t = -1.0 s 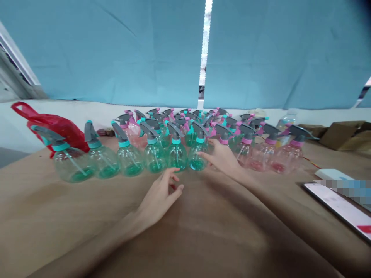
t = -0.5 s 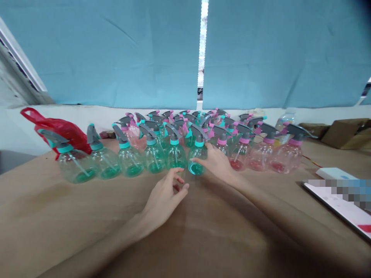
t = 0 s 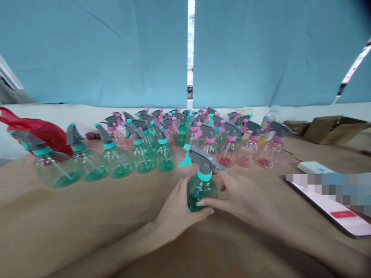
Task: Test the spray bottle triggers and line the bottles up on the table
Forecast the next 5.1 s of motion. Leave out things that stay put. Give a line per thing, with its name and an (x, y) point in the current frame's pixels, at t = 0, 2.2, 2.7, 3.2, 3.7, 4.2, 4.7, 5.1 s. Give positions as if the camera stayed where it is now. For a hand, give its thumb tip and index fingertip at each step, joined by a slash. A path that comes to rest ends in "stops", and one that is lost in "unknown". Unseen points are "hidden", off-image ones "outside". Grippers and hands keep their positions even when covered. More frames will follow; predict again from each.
green spray bottle: (202, 186) (219, 178) stops
left hand: (210, 209)/(199, 178) (206, 208)/(201, 186) (204, 204)/(201, 186) stops
right hand: (202, 197)/(208, 179) (209, 159)/(204, 155) unknown

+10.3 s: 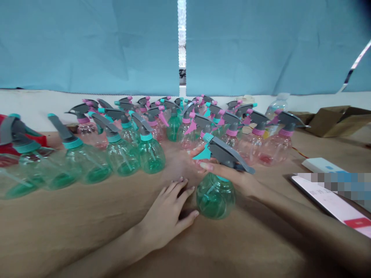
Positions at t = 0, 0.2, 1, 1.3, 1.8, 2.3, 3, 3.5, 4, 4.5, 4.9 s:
green spray bottle: (217, 188) (217, 188) (217, 188) (219, 189) (218, 187) (191, 177) (178, 149) (177, 147) (179, 149) stops
pink spray bottle: (201, 143) (201, 143) (201, 143) (201, 143) (201, 143) (201, 143) (201, 143) (206, 148) (226, 190) (288, 246) (257, 216)
left hand: (196, 213)/(194, 191) (196, 214)/(194, 191) (195, 214)/(194, 191) (196, 213)/(194, 190) (195, 212)/(194, 189) (201, 194)/(184, 163) (187, 156)/(170, 144) (186, 154)/(169, 138) (217, 207)/(197, 169) (253, 253)/(228, 192) (232, 238)/(216, 184)
right hand: (205, 166)/(196, 157) (205, 167)/(197, 160) (204, 167)/(197, 156) (206, 165)/(200, 163) (203, 165)/(195, 154) (173, 158)/(177, 154) (205, 148)/(213, 135) (195, 149)/(205, 139) (208, 186)/(222, 171) (247, 193)/(236, 167) (226, 175)/(223, 173)

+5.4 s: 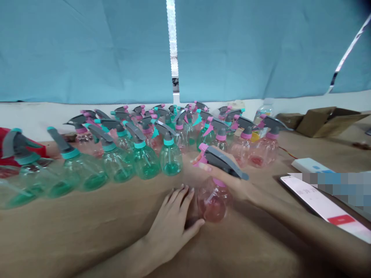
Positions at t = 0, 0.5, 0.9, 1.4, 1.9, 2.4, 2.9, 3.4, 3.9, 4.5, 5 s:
pink spray bottle: (215, 194) (210, 187) (206, 189) (206, 191) (208, 191) (210, 191) (207, 192) stops
left hand: (201, 221)/(194, 192) (201, 221)/(196, 196) (201, 221)/(196, 199) stops
right hand: (203, 167)/(201, 168) (205, 166)/(207, 172) (202, 169)/(194, 154) (201, 169)/(197, 164) (202, 169)/(197, 164) (203, 167)/(201, 169) (201, 169)/(196, 166) (196, 176)/(192, 164) (203, 179)/(195, 165) (204, 179)/(197, 167) (208, 179)/(195, 167)

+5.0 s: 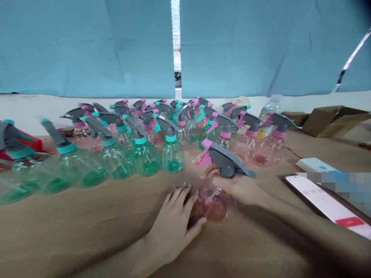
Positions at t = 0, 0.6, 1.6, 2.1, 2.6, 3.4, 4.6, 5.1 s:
right hand: (213, 178)/(200, 165) (215, 179)/(201, 170) (212, 178)/(198, 161) (214, 178)/(206, 176) unknown

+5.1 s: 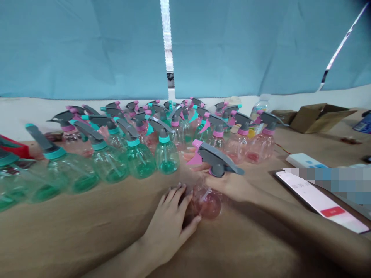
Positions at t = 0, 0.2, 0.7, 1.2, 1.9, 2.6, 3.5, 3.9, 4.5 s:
pink spray bottle: (210, 193) (210, 194) (212, 193) (212, 190) (193, 158) (190, 154) stops
green spray bottle: (108, 161) (108, 161) (108, 161) (108, 161) (108, 161) (107, 166) (143, 233) (148, 225) (152, 219)
left hand: (198, 217)/(193, 198) (197, 217)/(193, 198) (197, 217)/(193, 197) (197, 220)/(192, 199) (107, 191)/(108, 185) (115, 163)/(94, 164) (139, 230)/(140, 179) (159, 194)/(170, 166) (160, 192)/(174, 178)
right hand: (201, 175)/(188, 168) (197, 172)/(192, 154) (198, 193)/(196, 174) (207, 209)/(218, 176) (189, 164)/(200, 147) (187, 164)/(203, 141) outside/(146, 206) (144, 277)/(150, 193) (192, 229)/(185, 189)

